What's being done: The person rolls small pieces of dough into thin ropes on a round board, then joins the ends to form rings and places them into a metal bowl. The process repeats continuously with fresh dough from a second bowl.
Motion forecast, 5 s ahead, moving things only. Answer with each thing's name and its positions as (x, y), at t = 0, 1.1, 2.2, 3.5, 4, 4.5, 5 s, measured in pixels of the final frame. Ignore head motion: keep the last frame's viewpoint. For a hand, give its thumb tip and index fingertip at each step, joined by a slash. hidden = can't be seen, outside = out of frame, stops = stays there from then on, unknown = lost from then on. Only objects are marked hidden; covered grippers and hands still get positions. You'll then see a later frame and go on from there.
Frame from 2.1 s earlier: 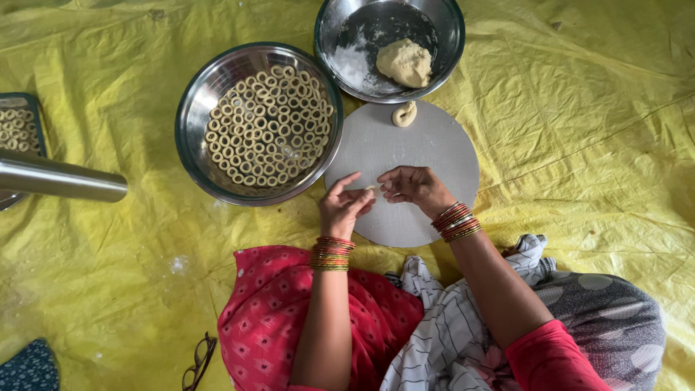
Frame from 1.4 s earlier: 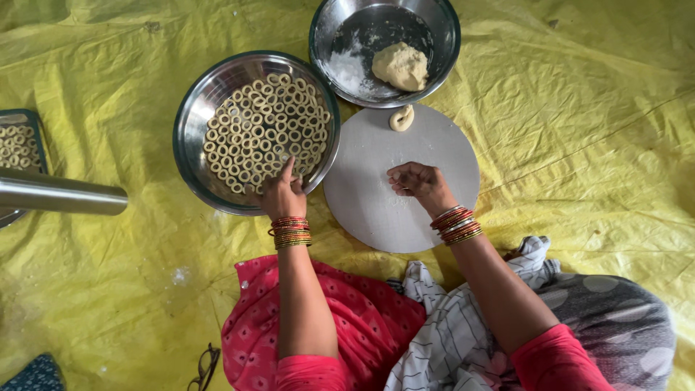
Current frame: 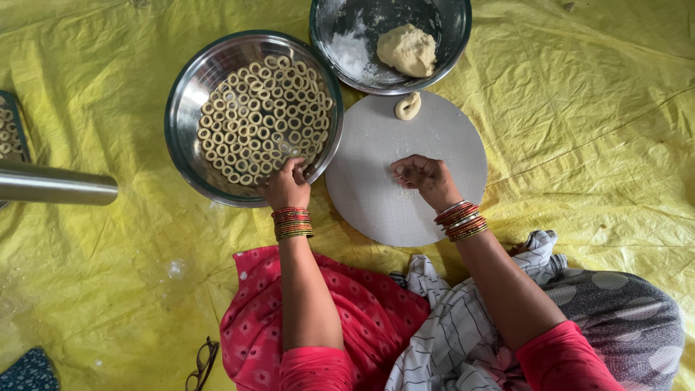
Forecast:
dough rope: (408, 106) (408, 106) (401, 187) (403, 194) (410, 160) (411, 167) (424, 193)
left hand: (299, 172)/(301, 164) (387, 210)/(355, 170) (382, 203)/(359, 167) (378, 206)/(358, 167) (373, 208)/(355, 161) (376, 207)/(359, 162) (388, 214)/(378, 179)
right hand: (403, 168)/(393, 169) (417, 169)/(412, 156) (408, 207)/(396, 179) (415, 192)/(414, 175) (401, 154)/(438, 126) (397, 164)/(438, 134) (435, 194)/(437, 176)

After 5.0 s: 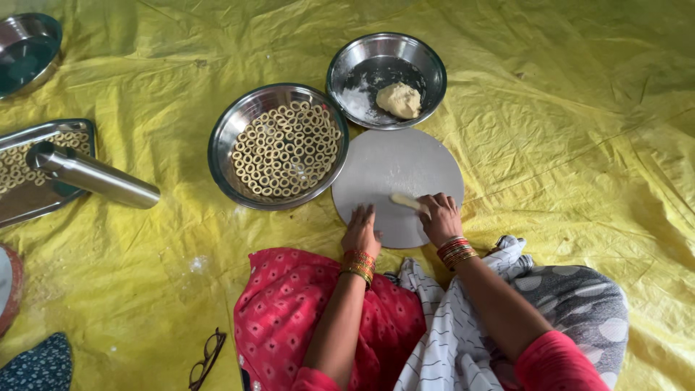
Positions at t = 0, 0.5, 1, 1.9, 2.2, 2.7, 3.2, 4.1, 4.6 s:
dough rope: (408, 202) (397, 208) (399, 203) (382, 199) (384, 200) (407, 189) hidden hidden hidden
left hand: (380, 232)/(372, 202) (391, 211)/(389, 208) (387, 206)/(390, 210) (386, 205)/(382, 188) (385, 208)/(379, 197) (380, 200)/(371, 186) (370, 221)/(363, 192) (371, 197)/(359, 176) (373, 204)/(363, 178)
right hand: (417, 214)/(419, 199) (394, 218)/(391, 205) (394, 211)/(393, 201) (421, 107)/(419, 96) (421, 122)/(413, 98) (409, 200)/(406, 186) (384, 208)/(406, 176) (381, 216)/(389, 186) (376, 194)/(396, 167)

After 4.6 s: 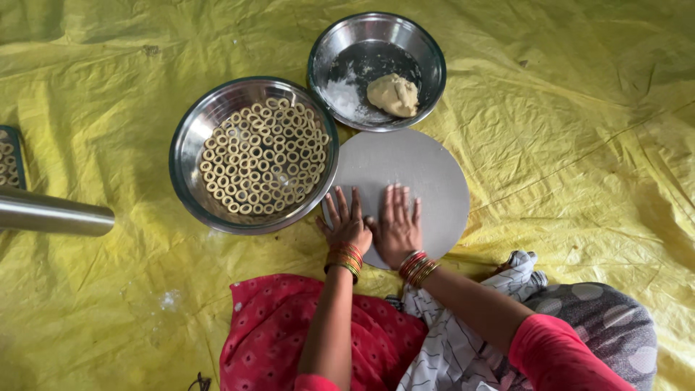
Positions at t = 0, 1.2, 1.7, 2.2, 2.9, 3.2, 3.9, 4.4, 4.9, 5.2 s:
dough rope: hidden hidden (404, 215) (411, 211) (421, 205) (423, 195) (410, 178) (411, 218) (409, 211) (408, 212)
left hand: (367, 219)/(354, 189) (384, 259)/(358, 190) stops
right hand: (373, 213)/(394, 181) (369, 217)/(390, 184) (405, 221)/(405, 205) (386, 153)/(422, 129) (376, 182)/(407, 154) (381, 153)/(418, 128) (401, 138)/(440, 114) (386, 210)/(417, 181) (386, 193)/(423, 169) (389, 193)/(421, 169)

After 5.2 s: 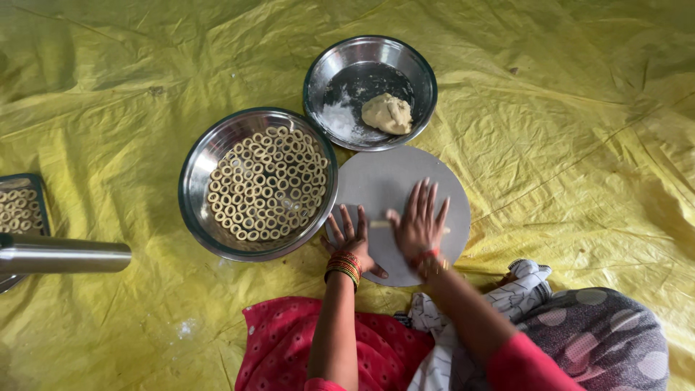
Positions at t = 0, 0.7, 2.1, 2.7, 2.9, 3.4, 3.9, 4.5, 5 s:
dough rope: (408, 226) (403, 244) (422, 217) (425, 235) (424, 214) (426, 230) (431, 236) (430, 241) (406, 233)
left hand: (386, 279)/(358, 205) (383, 277)/(357, 204) (387, 272)/(353, 207) (382, 270)/(355, 207) (389, 273)/(355, 207) (388, 268)/(355, 203) (393, 272)/(356, 207) (425, 245)/(429, 239) (429, 232)/(431, 230)
right hand: (388, 208)/(419, 181) (390, 250)/(396, 229) (369, 231)/(378, 196) (374, 262)/(392, 225) (369, 222)/(385, 187) (374, 262)/(395, 224) (444, 246)/(447, 226) (438, 246)/(442, 240) (463, 218)/(457, 217)

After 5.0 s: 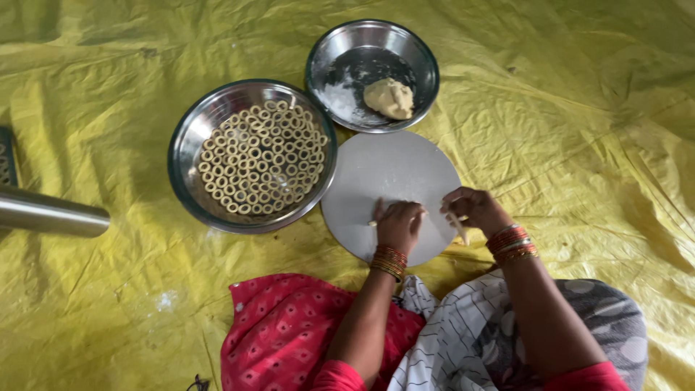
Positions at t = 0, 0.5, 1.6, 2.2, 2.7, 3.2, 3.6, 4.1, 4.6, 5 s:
dough rope: (395, 217) (398, 221) (410, 200) (410, 200) (409, 227) (414, 220) (403, 225) (406, 229) (404, 234) (396, 204)
short dough strip: (457, 225) (379, 141) stops
left hand: (418, 216)/(419, 215) (429, 231)/(433, 228) (416, 167)/(392, 141) (420, 169)/(390, 140) (422, 228)/(399, 192) (427, 209)/(398, 174) (356, 252)/(321, 219) (365, 263)/(324, 216) stops
right hand: (452, 204)/(445, 203) (403, 141)/(399, 137) (438, 181)/(451, 162) (446, 176)/(454, 164) (444, 178)/(450, 167) (443, 178)/(450, 167) (441, 177)/(452, 164) (363, 229)/(378, 184) (348, 231)/(362, 191) (368, 160)/(394, 128)

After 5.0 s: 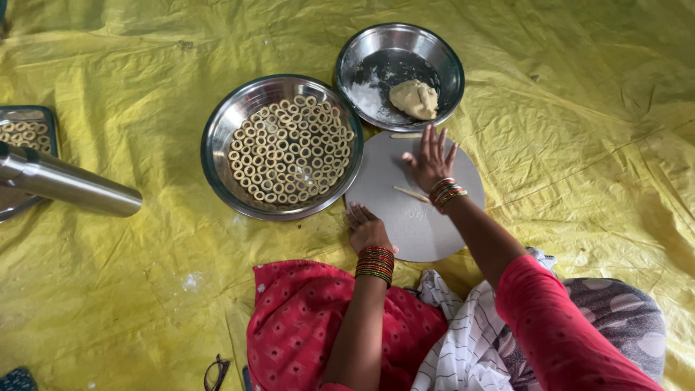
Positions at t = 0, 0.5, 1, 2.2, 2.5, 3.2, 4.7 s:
dough rope: (424, 198) (429, 222) (429, 201) (428, 185) (429, 179) (431, 173) (431, 188)
right hand: (402, 152)/(428, 124) (432, 251)/(450, 212) (430, 209)/(449, 173) (432, 165)/(452, 136) (457, 140)/(477, 115) (440, 178)/(467, 144) (427, 211)/(450, 174)

